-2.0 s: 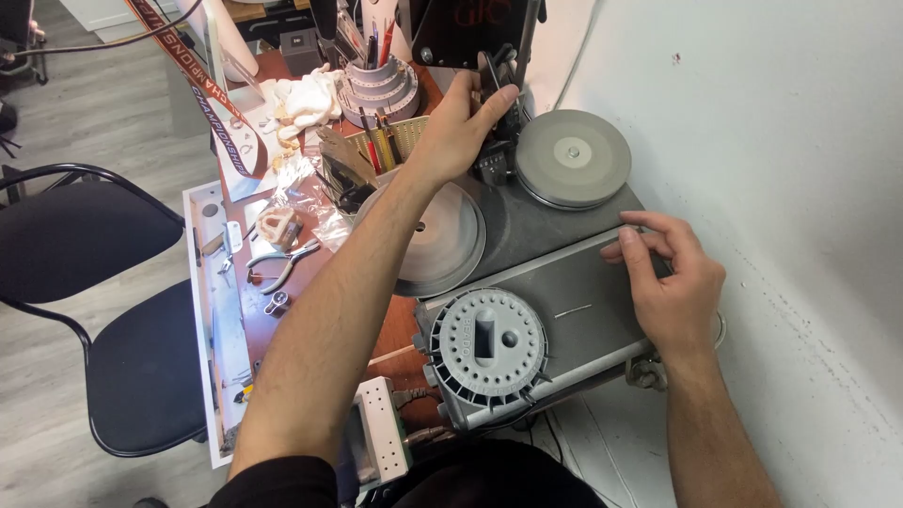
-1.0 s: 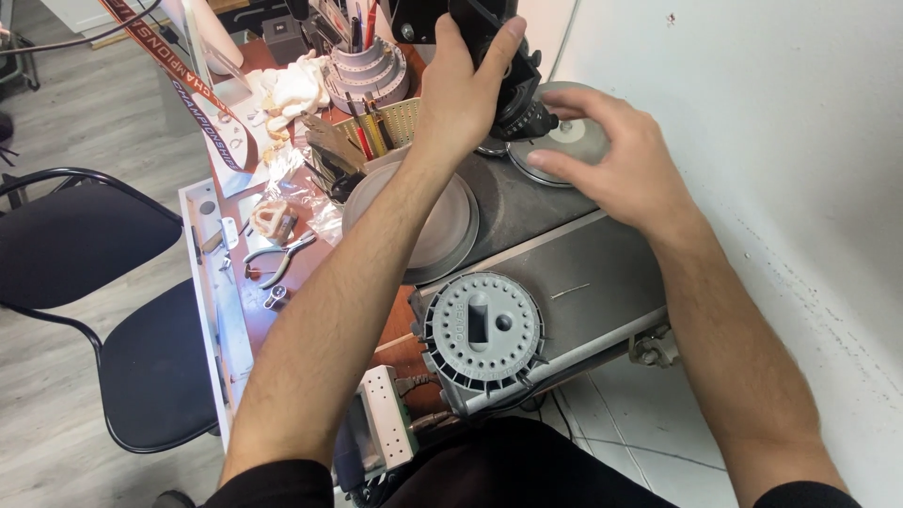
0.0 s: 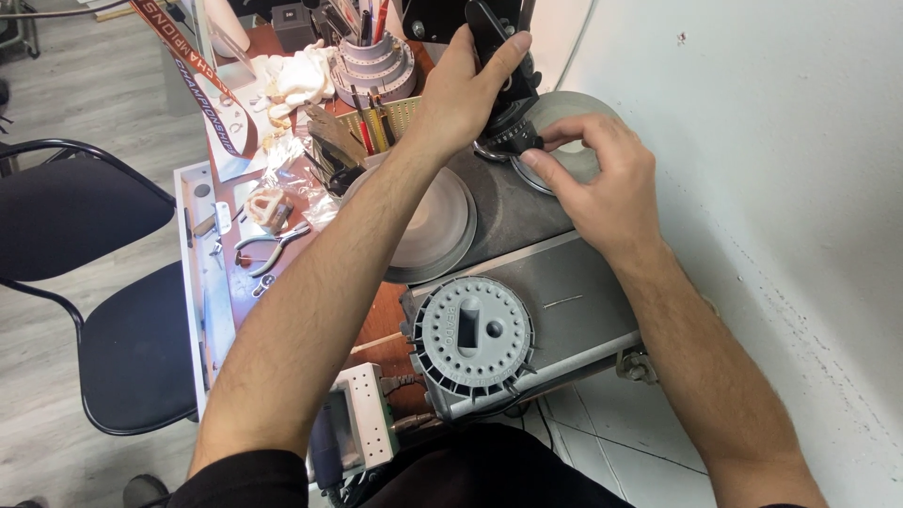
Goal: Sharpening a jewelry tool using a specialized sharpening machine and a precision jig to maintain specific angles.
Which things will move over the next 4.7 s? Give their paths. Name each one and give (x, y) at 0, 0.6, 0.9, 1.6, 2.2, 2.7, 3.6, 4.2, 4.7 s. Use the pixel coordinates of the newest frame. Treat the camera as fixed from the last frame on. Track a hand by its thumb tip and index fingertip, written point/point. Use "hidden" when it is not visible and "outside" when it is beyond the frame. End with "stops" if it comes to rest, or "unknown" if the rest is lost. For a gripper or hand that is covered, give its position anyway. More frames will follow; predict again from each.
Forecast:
left hand: (520, 37)/(501, 37) (521, 36)/(500, 37) (523, 36)/(501, 36) (523, 37)/(502, 40) (528, 40)/(499, 47) (530, 37)/(501, 45) (529, 38)/(498, 50) (528, 40)/(492, 29) (518, 63)/(499, 89)
right hand: (527, 152)/(547, 142) (531, 145)/(544, 138) (533, 144)/(546, 136) (533, 145)/(550, 142) (540, 140)/(559, 139) (485, 149)/(512, 137) (509, 157)/(507, 113) (538, 140)/(536, 107) (529, 148)/(521, 122)

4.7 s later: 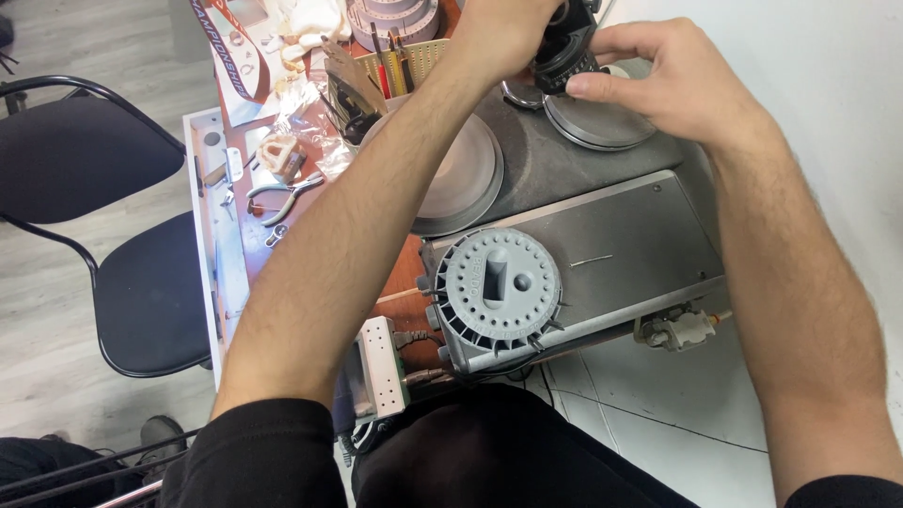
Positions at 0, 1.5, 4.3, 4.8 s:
black angle sharpening jig with dial: (564, 28) (560, 36) (560, 55) (561, 50)
left hand: outside/(536, 20) outside (577, 31)/(572, 33) (592, 72)/(566, 43)
right hand: (568, 86)/(561, 58) (588, 53)/(616, 86) (581, 75)/(573, 62) (577, 71)/(578, 70)

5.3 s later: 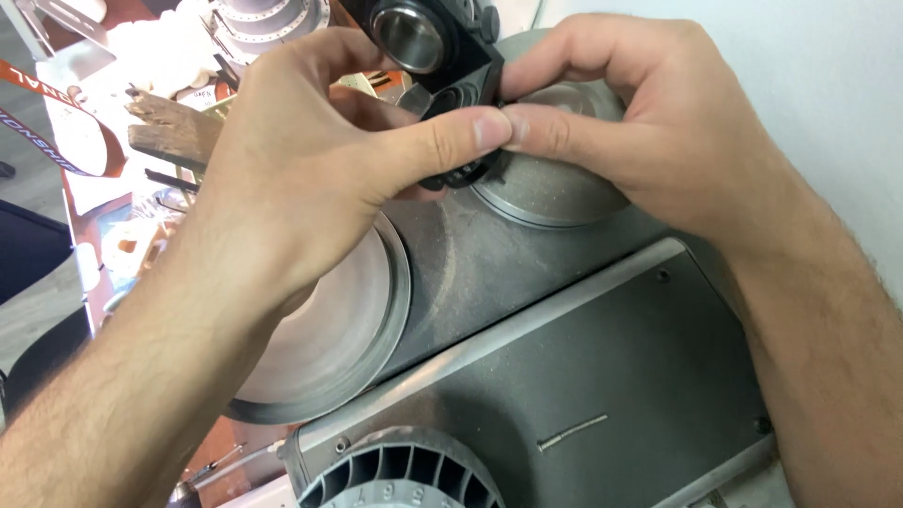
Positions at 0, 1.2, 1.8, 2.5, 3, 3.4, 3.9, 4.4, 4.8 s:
black angle sharpening jig with dial: (440, 59) (437, 56) (445, 62) (430, 33) (434, 38) (437, 44) (437, 47) stops
left hand: (499, 124)/(410, 66) (489, 124)/(406, 80) outside/(378, 12) (533, 85)/outside (507, 107)/(472, 55) (512, 109)/(459, 59) (501, 123)/(483, 52) (491, 127)/(466, 60) (502, 128)/(482, 46)
right hand: (489, 124)/(497, 106) (489, 133)/(500, 96) (484, 184)/(509, 105) (509, 116)/(504, 70) (500, 115)/(492, 78) (495, 113)/(475, 97) (493, 119)/(476, 96) (488, 130)/(491, 95) (490, 128)/(503, 98)

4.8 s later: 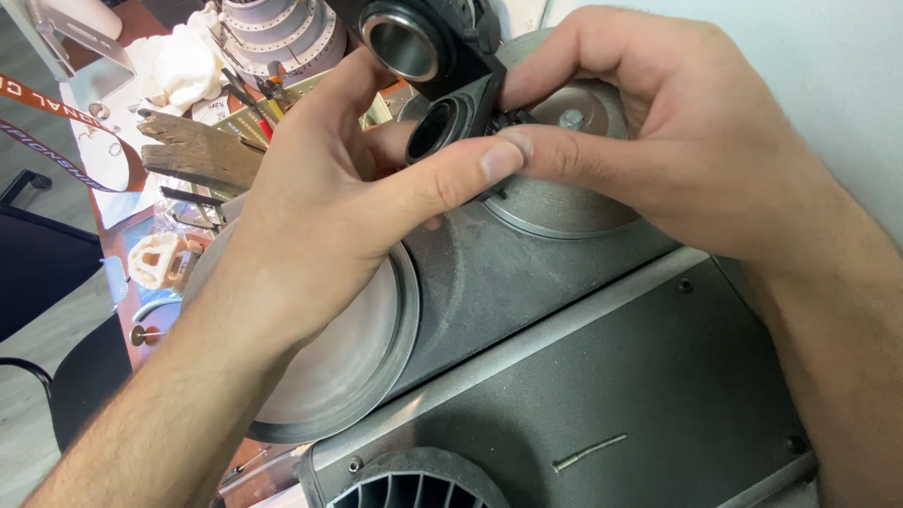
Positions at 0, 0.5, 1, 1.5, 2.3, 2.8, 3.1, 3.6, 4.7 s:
black angle sharpening jig with dial: (435, 68) (437, 71) (434, 75) (433, 74) (436, 76) (436, 74) (439, 73) (434, 64) (413, 61)
left hand: (511, 154)/(489, 61) (510, 150)/(490, 59) (502, 153)/(487, 75) (498, 150)/(485, 76) (500, 139)/(485, 70) (498, 140)/(485, 72) (499, 139)/(483, 66) (515, 130)/(479, 79) (496, 144)/(447, 93)
right hand: (501, 144)/(513, 110) (496, 152)/(513, 116) (491, 153)/(506, 122) (487, 153)/(505, 121) (501, 133)/(513, 122) (500, 132)/(513, 122) (511, 129)/(518, 117) (516, 120)/(519, 113) (498, 168)/(488, 129)

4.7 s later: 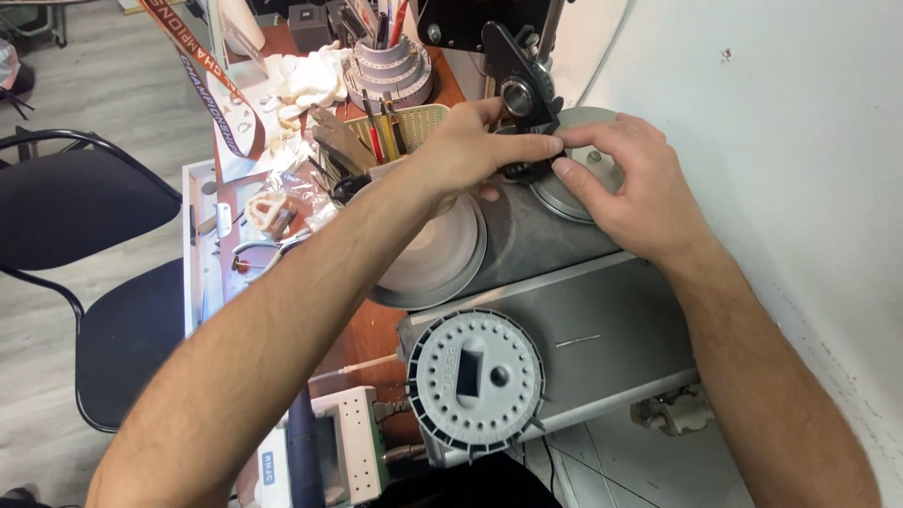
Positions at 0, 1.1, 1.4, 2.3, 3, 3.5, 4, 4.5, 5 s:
black angle sharpening jig with dial: (525, 104) (526, 110) (523, 106) (530, 107) (523, 117) (532, 120) stops
left hand: (560, 148)/(530, 125) (556, 151)/(514, 149) (554, 147)/(515, 147) (562, 143)/(510, 149) (566, 164)/(505, 171) (570, 152)/(515, 149) (569, 147)/(509, 144) (569, 150)/(513, 155) (568, 152)/(493, 179)
right hand: (557, 162)/(555, 143) (571, 158)/(541, 147) (572, 157)/(541, 145) (569, 161)/(546, 138) (570, 153)/(548, 137) (579, 155)/(553, 132) stops

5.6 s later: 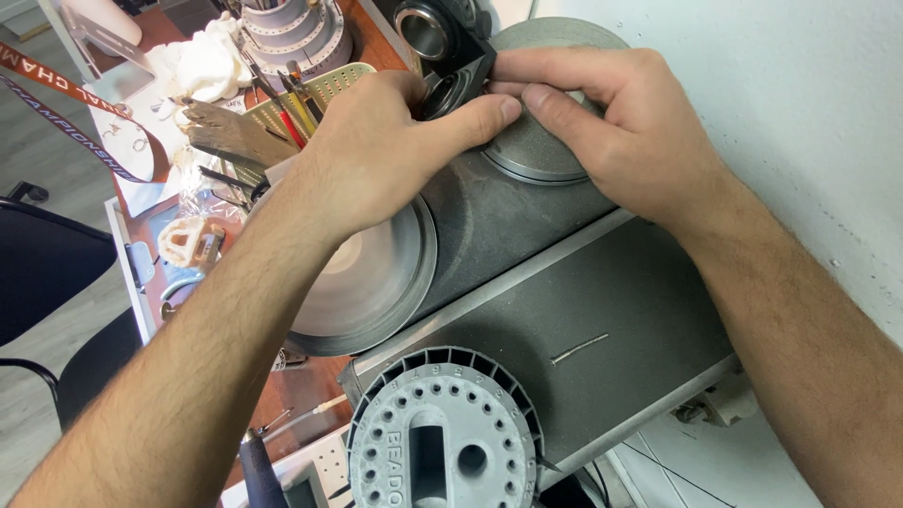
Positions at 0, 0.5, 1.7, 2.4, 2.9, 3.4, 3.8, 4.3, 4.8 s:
black angle sharpening jig with dial: (447, 49) (444, 49) (435, 42) (425, 34) (421, 19) outside outside outside outside
left hand: (511, 101)/(453, 150) (506, 103)/(443, 150) (486, 92)/(438, 139) (460, 100)/(416, 118) (471, 96)/(416, 116) (435, 57)/(413, 31) (455, 88)/(447, 10) (495, 56)/(458, 73) (525, 34)/(477, 93)
right hand: (526, 87)/(478, 72) (529, 88)/(480, 70) (519, 93)/(481, 77) (471, 7)/outside outside outside outside outside outside

